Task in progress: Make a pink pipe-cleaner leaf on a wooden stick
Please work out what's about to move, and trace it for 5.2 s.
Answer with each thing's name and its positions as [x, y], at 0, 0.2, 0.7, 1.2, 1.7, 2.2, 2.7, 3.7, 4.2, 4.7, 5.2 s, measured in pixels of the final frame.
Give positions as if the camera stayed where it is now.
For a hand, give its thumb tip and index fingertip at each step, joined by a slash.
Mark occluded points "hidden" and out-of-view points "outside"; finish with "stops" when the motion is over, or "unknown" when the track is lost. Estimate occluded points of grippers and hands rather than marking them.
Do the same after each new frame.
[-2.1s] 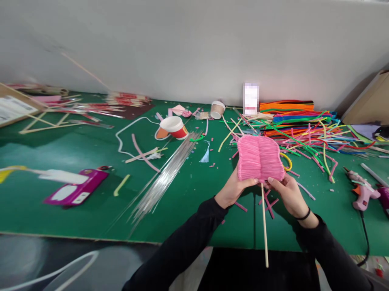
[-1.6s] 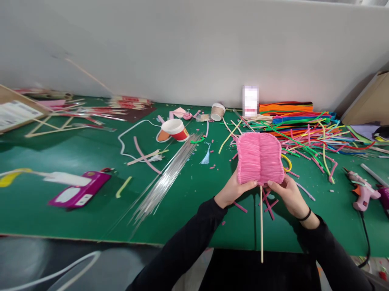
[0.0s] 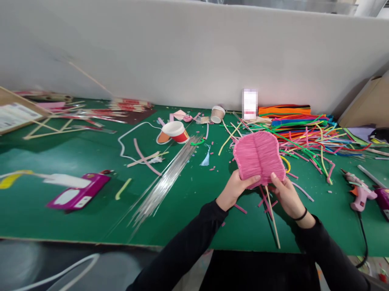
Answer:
pink pipe-cleaner leaf on wooden stick: [259, 159] [254, 156] [253, 155] [257, 160] [258, 159] [257, 162] [256, 163] [257, 164] [253, 160] [251, 160] [254, 176]
left hand: [262, 176]/[261, 168] [257, 171]/[256, 163] [258, 173]/[256, 161] [262, 181]/[262, 171] [264, 179]/[260, 172] [264, 184]/[260, 174] [264, 182]/[260, 171] [264, 184]/[263, 177] [258, 171]/[258, 164] [258, 170]/[258, 161] [251, 238]/[261, 236]
right hand: [272, 174]/[265, 175] [278, 171]/[270, 174] [275, 174]/[274, 177] [276, 175]/[275, 177] [260, 183]/[260, 185] [261, 185]/[262, 188] [266, 178]/[266, 182] [263, 179]/[262, 183] [266, 177]/[265, 179] [272, 173]/[274, 174] [278, 172]/[280, 172]

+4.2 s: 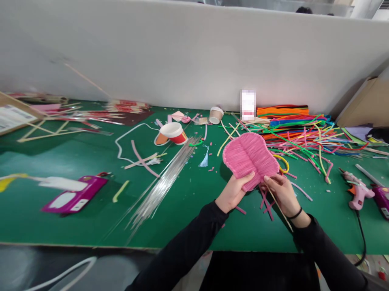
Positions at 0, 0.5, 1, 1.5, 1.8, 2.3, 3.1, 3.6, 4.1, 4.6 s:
pink pipe-cleaner leaf on wooden stick: [251, 160] [250, 160] [252, 176] [256, 173] [259, 173] [258, 174] [257, 172] [256, 174] stops
left hand: [257, 172]/[257, 164] [256, 170]/[256, 161] [250, 238]/[260, 236] [276, 160]/[275, 144] [277, 155]/[278, 144] [277, 157]/[279, 142] [277, 157]/[277, 137] stops
right hand: [264, 178]/[263, 179] [271, 173]/[272, 174] [276, 172]/[278, 172] [274, 155]/[271, 150] [275, 154]/[274, 154] [274, 152]/[276, 157] [277, 153]/[273, 154] [275, 147]/[272, 148] [270, 154]/[275, 159] [270, 155]/[275, 159]

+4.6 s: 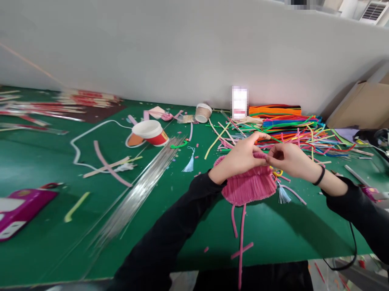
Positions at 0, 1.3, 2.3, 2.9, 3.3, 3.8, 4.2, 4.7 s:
pink pipe-cleaner leaf on wooden stick: [249, 183] [244, 189] [263, 167] [257, 174] [257, 174] [259, 176] [261, 166] [263, 167]
left hand: [270, 162]/[271, 140] [266, 168]/[271, 144] [256, 149]/[254, 130] [269, 162]/[266, 133] [270, 163]/[268, 132] [273, 162]/[273, 138] [260, 158]/[261, 150] [264, 148]/[265, 142]
right hand: [265, 160]/[270, 164] [266, 164]/[269, 167] [280, 161]/[274, 161] [275, 163]/[276, 164] [276, 165]/[274, 164] [272, 162]/[270, 160] [286, 148]/[284, 149] [275, 153]/[276, 144]

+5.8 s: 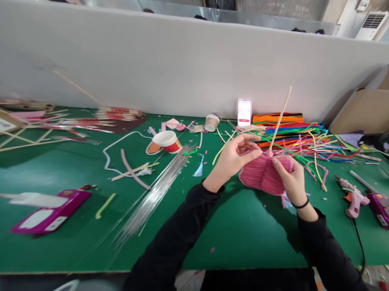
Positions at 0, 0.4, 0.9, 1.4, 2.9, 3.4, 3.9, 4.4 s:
pink pipe-cleaner leaf on wooden stick: [265, 173] [265, 173] [266, 172] [263, 173] [262, 171] [246, 205] [244, 201] [244, 207]
left hand: [263, 152]/[260, 140] [255, 150]/[256, 142] [253, 152]/[262, 146] [255, 151]/[255, 134] [265, 153]/[260, 142] [249, 175]/[247, 166] [242, 173]/[241, 165] [243, 176]/[242, 167]
right hand: [273, 160]/[272, 161] [273, 159]/[271, 160] [274, 158]/[272, 159] [272, 160]/[270, 161] [265, 165]/[266, 159] [290, 165]/[288, 162] [285, 146]/[283, 145] [275, 160]/[274, 161]

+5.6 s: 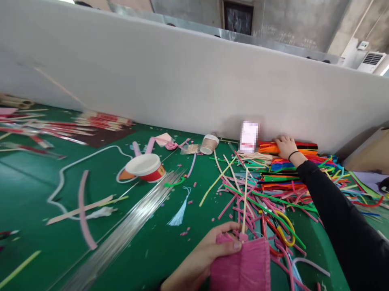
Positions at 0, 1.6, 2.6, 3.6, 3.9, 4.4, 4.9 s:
pink pipe-cleaner leaf on wooden stick: [242, 265] [244, 254] [243, 256] [226, 231] [242, 198] [248, 200] [251, 204]
bundle of orange and black pipe cleaners: [288, 149] hidden [287, 165] [281, 170] stops
bundle of red, pink and purple pipe cleaners: hidden [322, 162] [311, 158] [307, 157] [313, 160] stops
left hand: [242, 244]/[244, 230] [240, 243]/[243, 232] [241, 242]/[244, 232] [222, 200]/[216, 192] [244, 173]/[237, 163] [252, 169]/[246, 161] [254, 175]/[247, 164]

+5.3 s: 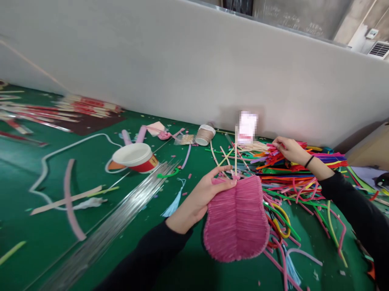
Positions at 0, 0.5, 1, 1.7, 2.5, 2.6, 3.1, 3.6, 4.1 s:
pink pipe-cleaner leaf on wooden stick: [236, 219] [220, 250] [219, 250] [222, 252] [221, 248] [222, 247] [220, 243] [222, 236] [223, 236]
bundle of orange and black pipe cleaners: [286, 171] [286, 171] [286, 171] [286, 171] [286, 171] [286, 171] [292, 164] [302, 174] [308, 177]
bundle of red, pink and purple pipe cleaners: [307, 155] [308, 132] [302, 157] [292, 144] stops
left hand: [239, 181]/[234, 168] [224, 211]/[222, 193] [224, 215]/[226, 198] [227, 217]/[229, 199] [225, 218]/[227, 201] stops
right hand: [274, 144]/[273, 148] [279, 120]/[279, 121] [302, 174]/[293, 155] [250, 149]/[247, 144] [250, 187]/[250, 168] [250, 184]/[248, 170] [291, 173]/[282, 156] [294, 177]/[290, 172] [295, 180]/[289, 175]

